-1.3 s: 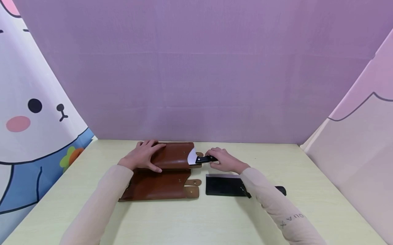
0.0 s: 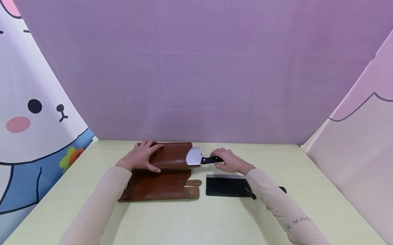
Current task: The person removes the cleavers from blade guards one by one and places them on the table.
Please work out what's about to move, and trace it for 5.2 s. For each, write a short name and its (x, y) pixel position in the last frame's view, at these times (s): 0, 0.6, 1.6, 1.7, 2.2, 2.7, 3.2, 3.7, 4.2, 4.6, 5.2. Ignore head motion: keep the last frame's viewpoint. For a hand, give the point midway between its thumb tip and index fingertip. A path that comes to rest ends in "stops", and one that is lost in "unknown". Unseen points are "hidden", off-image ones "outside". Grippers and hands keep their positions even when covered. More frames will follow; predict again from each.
silver cleaver with black handle: (195, 158) (197, 158) (201, 157) (202, 157) (205, 158) (207, 158) (209, 158) (211, 158) (213, 157) (215, 157) (219, 157)
right hand: (212, 162) (215, 162) (221, 162) (222, 162) (225, 162) (227, 162) (229, 162) (232, 162) (234, 162) (236, 162) (239, 162)

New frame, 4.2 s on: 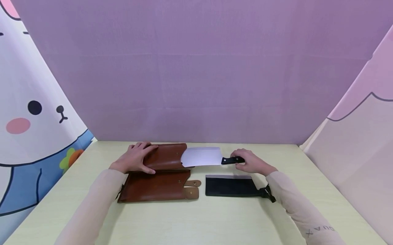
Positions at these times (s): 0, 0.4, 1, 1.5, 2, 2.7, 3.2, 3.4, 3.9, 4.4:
silver cleaver with black handle: (212, 157) (214, 157) (217, 157) (219, 157) (222, 157) (228, 158) (232, 160) (235, 160) stops
right hand: (233, 162) (234, 162) (238, 162) (240, 162) (242, 163) (249, 164) (254, 167) (255, 168) stops

